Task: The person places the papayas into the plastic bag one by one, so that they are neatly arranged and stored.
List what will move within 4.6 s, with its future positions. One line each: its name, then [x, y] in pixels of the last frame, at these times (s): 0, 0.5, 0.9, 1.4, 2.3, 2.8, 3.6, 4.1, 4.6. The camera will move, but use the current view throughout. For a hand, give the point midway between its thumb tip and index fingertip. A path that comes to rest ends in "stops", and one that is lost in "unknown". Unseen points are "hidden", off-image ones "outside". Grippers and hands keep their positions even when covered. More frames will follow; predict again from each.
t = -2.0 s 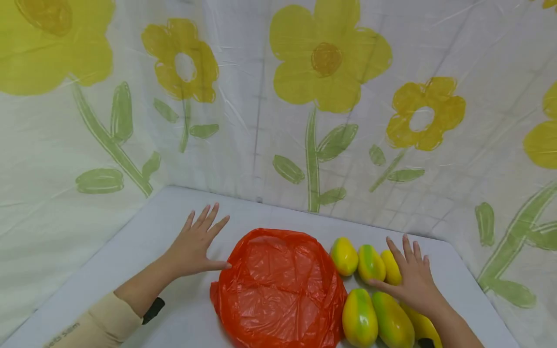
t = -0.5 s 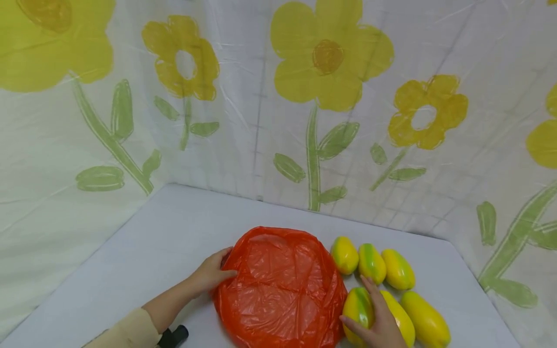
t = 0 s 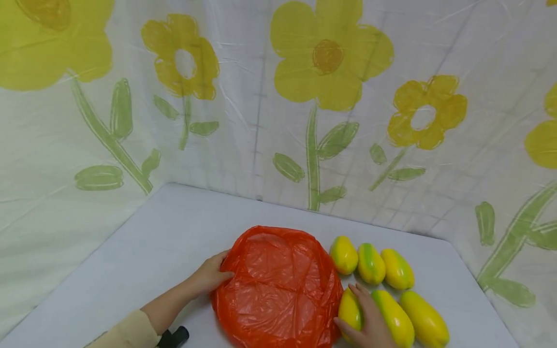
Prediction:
yellow-green papaya: [352, 314] [352, 313] [352, 312] [353, 301] [327, 263] [305, 240] [265, 242] [259, 246] [256, 250]
right hand: [337, 300] [338, 305] [338, 305] [342, 293] [319, 250] [299, 229] [258, 230] [251, 237] [249, 240]

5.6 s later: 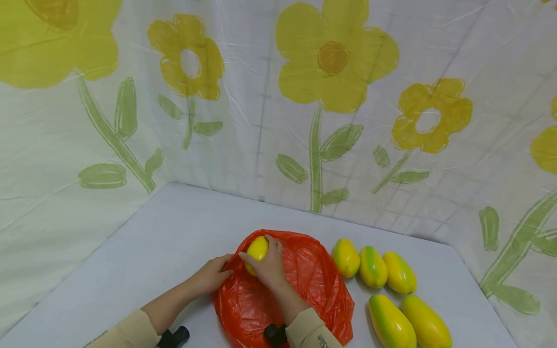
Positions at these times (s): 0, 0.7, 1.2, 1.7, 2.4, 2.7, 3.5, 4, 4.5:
right hand: [250, 245] [248, 246] [249, 248] [249, 246] [266, 236] [281, 231] [326, 233] [342, 235] [339, 240]

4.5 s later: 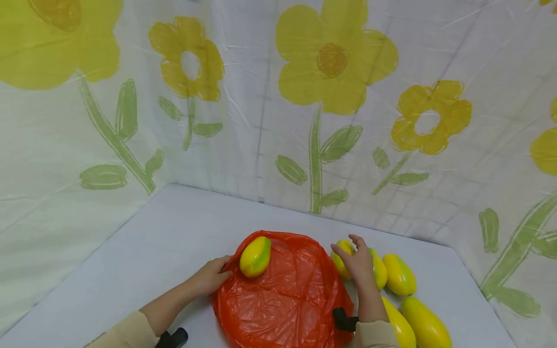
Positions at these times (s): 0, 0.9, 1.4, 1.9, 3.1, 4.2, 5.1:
yellow-green papaya: [344, 259] [338, 255] [336, 252] [334, 252] [334, 253] [326, 241] [299, 240]
right hand: [338, 241] [333, 246] [330, 248] [328, 249] [325, 249] [320, 233] [293, 233]

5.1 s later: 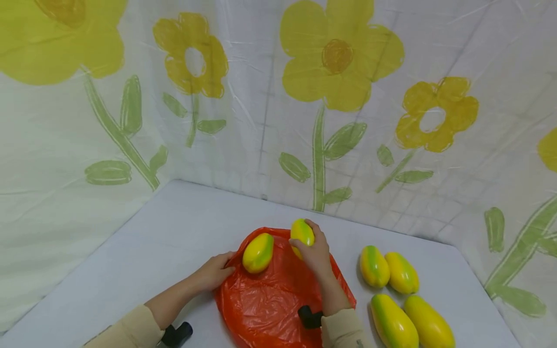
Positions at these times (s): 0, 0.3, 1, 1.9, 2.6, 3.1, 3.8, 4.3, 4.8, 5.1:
yellow-green papaya: [302, 237] [295, 238] [284, 243] [283, 248] [284, 250] stops
right hand: [296, 230] [289, 231] [276, 234] [276, 240] [280, 240] [282, 238] [281, 239] [282, 240] [294, 239] [306, 244]

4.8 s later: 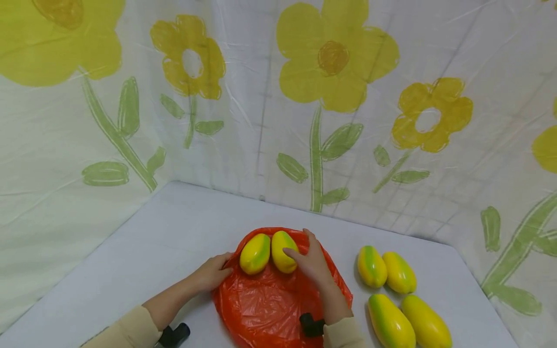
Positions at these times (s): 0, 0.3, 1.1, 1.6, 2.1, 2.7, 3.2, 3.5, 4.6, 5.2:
yellow-green papaya: [392, 322] [392, 322] [392, 322] [392, 322] [392, 322] [382, 318] [382, 317] [382, 317] [380, 297] [363, 274]
right hand: [292, 239] [303, 244] [357, 270] [380, 292] [384, 300] [367, 311] [366, 314] [367, 315] [369, 289] [354, 266]

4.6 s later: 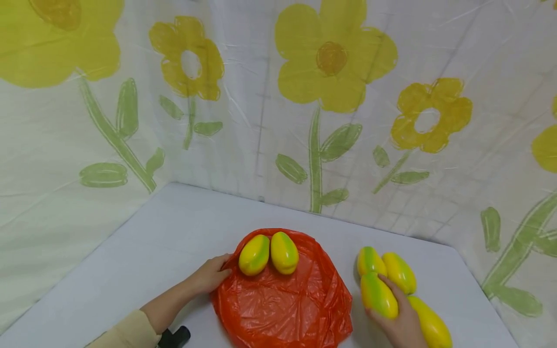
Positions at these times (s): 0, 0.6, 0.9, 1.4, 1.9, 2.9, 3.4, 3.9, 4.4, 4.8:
yellow-green papaya: [379, 298] [362, 274] [347, 258] [320, 247] [309, 243] [308, 246] [308, 249] stops
right hand: [368, 290] [353, 266] [339, 250] [312, 239] [300, 236] [300, 239] [300, 242] stops

